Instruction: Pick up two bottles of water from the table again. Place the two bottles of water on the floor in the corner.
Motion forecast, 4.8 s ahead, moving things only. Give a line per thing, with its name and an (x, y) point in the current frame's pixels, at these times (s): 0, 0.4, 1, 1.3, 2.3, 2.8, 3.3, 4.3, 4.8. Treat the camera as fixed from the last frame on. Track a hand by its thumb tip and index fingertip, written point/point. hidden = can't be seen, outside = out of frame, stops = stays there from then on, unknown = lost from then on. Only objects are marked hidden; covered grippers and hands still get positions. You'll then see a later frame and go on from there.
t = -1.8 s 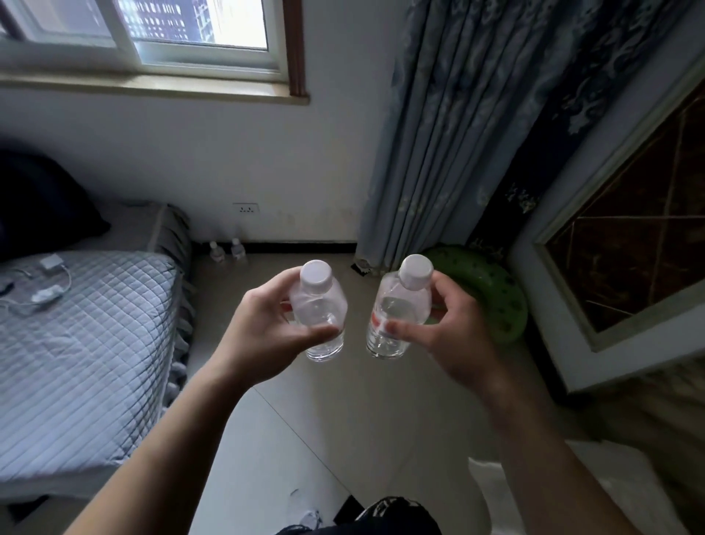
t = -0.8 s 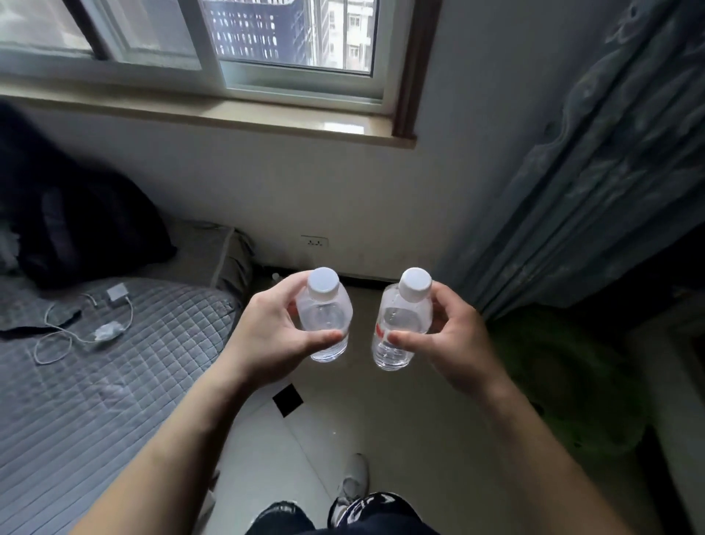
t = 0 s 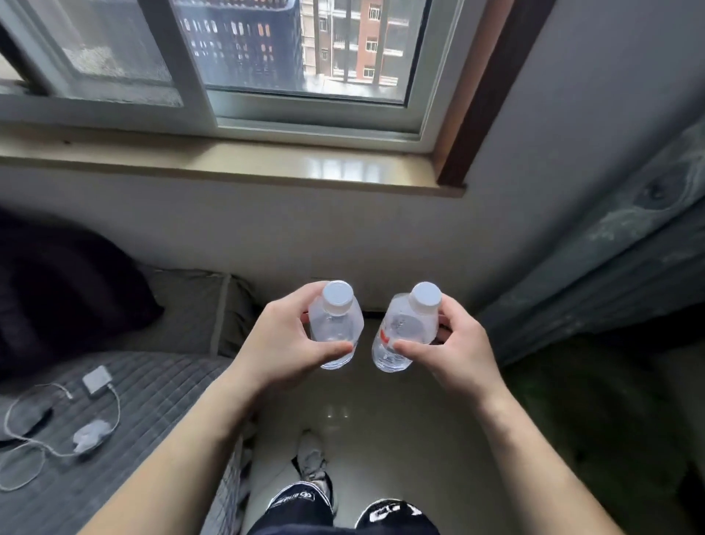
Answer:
clear bottle with white cap and red label: (336, 322) (315, 276) (335, 294) (337, 313) (336, 329) stops
clear bottle with white cap and red label: (407, 325) (374, 279) (367, 290) (363, 311) (354, 325) stops
left hand: (351, 346)/(348, 290) (328, 300)/(327, 253) (343, 310)/(338, 280) (343, 326)/(340, 302) (341, 337)/(339, 323) (340, 335)/(335, 322) (339, 336)/(335, 321) (340, 333)/(334, 314) (342, 320)/(335, 301)
right hand: (395, 348)/(411, 300) (365, 302)/(381, 265) (363, 309)/(369, 281) (359, 327)/(364, 303) (350, 332)/(356, 317) (349, 332)/(354, 316) (348, 334)/(353, 320) (347, 334)/(353, 313) (353, 322)/(357, 303)

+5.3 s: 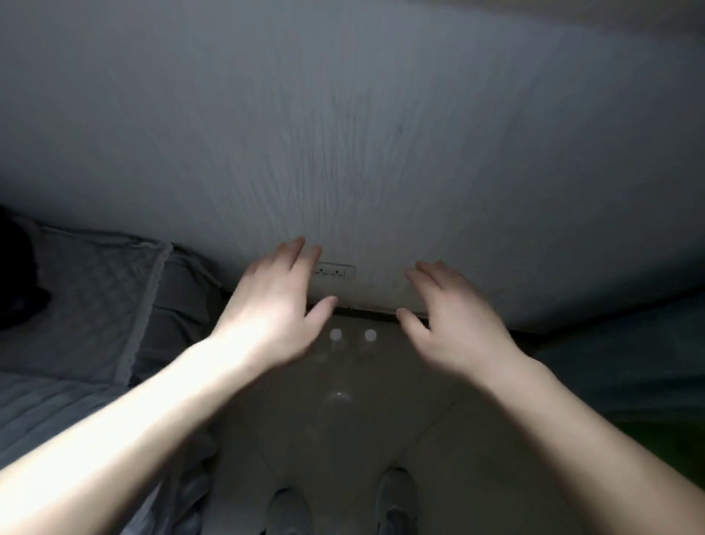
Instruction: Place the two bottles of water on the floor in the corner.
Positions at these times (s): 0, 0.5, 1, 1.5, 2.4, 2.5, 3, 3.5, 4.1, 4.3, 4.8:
left hand: (335, 294)/(315, 241) (225, 89)/(229, 22) unknown
right hand: (399, 307)/(408, 268) (515, 140)/(502, 98) unknown

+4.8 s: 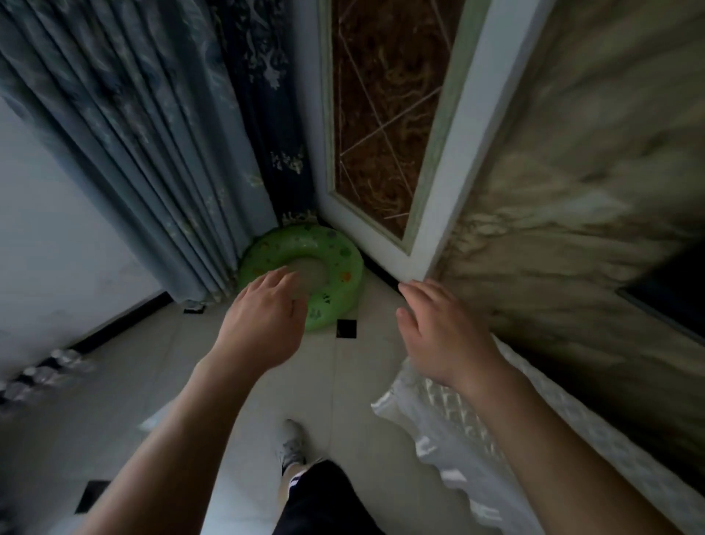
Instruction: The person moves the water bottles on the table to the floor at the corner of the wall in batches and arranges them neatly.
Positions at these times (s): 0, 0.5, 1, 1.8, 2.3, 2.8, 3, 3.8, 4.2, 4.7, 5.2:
left hand: (304, 292)/(299, 273) (443, 327)/(431, 307) (541, 352)/(517, 322) outside outside outside unknown
right hand: (400, 304)/(399, 278) (551, 359)/(540, 326) (655, 371)/(631, 339) outside outside outside unknown

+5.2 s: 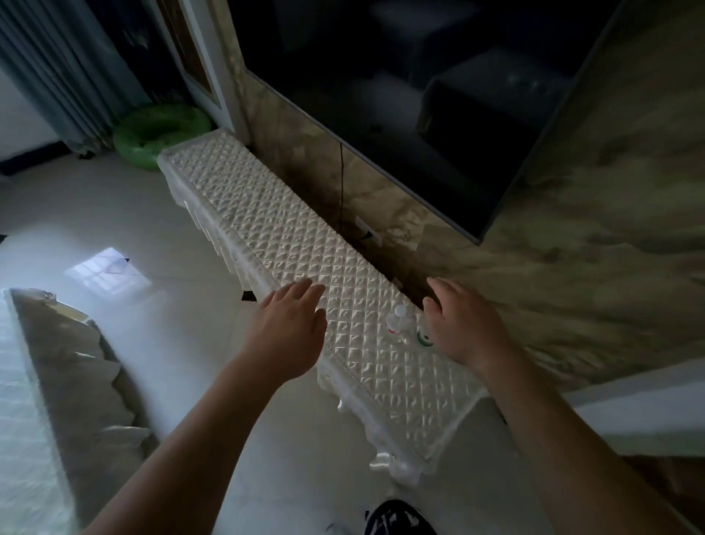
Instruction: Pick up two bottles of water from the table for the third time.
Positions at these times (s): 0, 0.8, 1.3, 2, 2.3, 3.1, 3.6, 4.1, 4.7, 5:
clear unlabeled bottle with white cap: (399, 324) (399, 324) (399, 324) (399, 324) (399, 324) (397, 320) (399, 316) (416, 302) (434, 291) (410, 292)
clear bottle with green cap and green label: (424, 332) (424, 332) (424, 332) (424, 332) (424, 332) (434, 322) (441, 318) (473, 303) (533, 297) (518, 308)
left hand: (324, 307)/(323, 280) (409, 296)/(401, 276) (397, 306)/(393, 289) (387, 330)/(382, 315) (398, 328)/(383, 308) (408, 329)/(399, 309) (411, 327)/(400, 302) (432, 315)/(413, 284) (464, 308)/(430, 263) (449, 313)/(406, 263)
right hand: (427, 293)/(428, 274) (478, 298)/(475, 283) (456, 307)/(458, 296) (445, 340)/(446, 332) (435, 336)/(444, 320) (424, 333)/(437, 315) (431, 330)/(444, 314) (457, 319)/(468, 299) (506, 322)/(523, 287) (493, 334)/(502, 290)

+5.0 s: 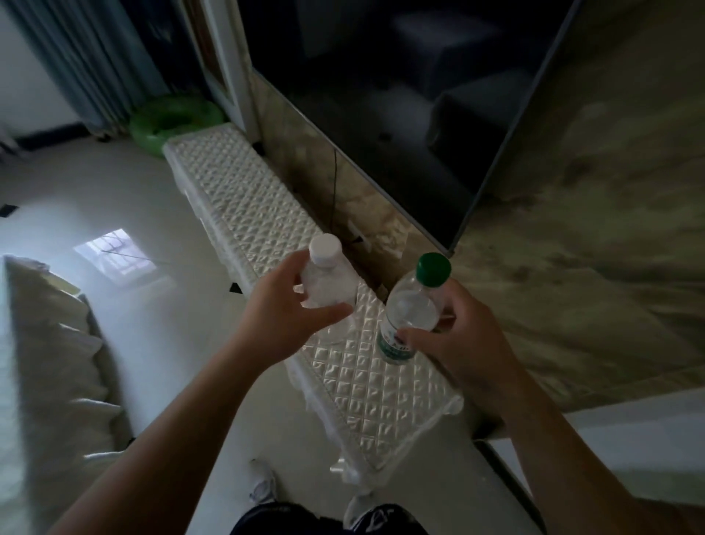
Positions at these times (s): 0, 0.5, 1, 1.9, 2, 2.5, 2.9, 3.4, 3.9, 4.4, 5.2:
clear unlabeled bottle with white cap: (328, 286) (151, 266) (22, 217) outside outside outside outside outside outside outside outside
clear bottle with green cap and green label: (412, 309) (249, 272) (103, 206) (63, 68) (59, 63) (10, 40) outside outside outside outside outside
left hand: (355, 309)/(326, 257) (163, 287)/(146, 239) (20, 228)/(13, 191) (7, 84)/outside (2, 76)/outside outside outside outside outside outside outside
right hand: (396, 335)/(413, 292) (234, 299)/(243, 258) (81, 229)/(96, 195) (50, 79)/(59, 61) (48, 75)/(53, 56) outside/(5, 32) outside outside outside outside outside

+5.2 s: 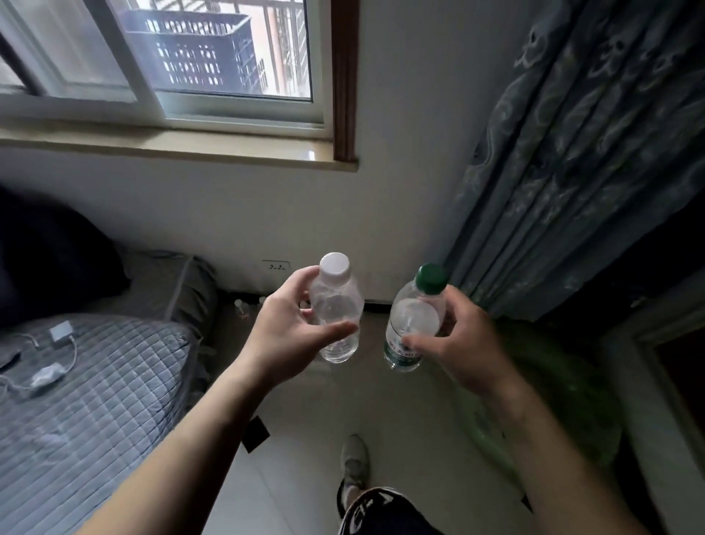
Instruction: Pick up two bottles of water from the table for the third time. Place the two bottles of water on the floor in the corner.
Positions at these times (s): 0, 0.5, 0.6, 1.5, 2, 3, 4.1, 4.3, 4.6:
clear unlabeled bottle with white cap: (336, 307) (310, 205) (305, 194) (311, 215) (319, 262) (332, 304) (332, 313) stops
clear bottle with green cap and green label: (414, 319) (368, 207) (361, 198) (343, 218) (339, 265) (346, 306) (350, 313) stops
left hand: (357, 326)/(334, 273) (326, 216)/(309, 183) (319, 206)/(304, 175) (316, 225)/(313, 207) (324, 268)/(321, 253) (335, 311)/(333, 296) (333, 320)/(333, 305) stops
right hand: (402, 340)/(414, 300) (360, 224)/(367, 194) (353, 213)/(361, 187) (335, 227)/(343, 212) (334, 271)/(339, 256) (341, 308)/(346, 303) (342, 316)/(348, 309) (349, 322)/(351, 306) (348, 321)/(352, 305)

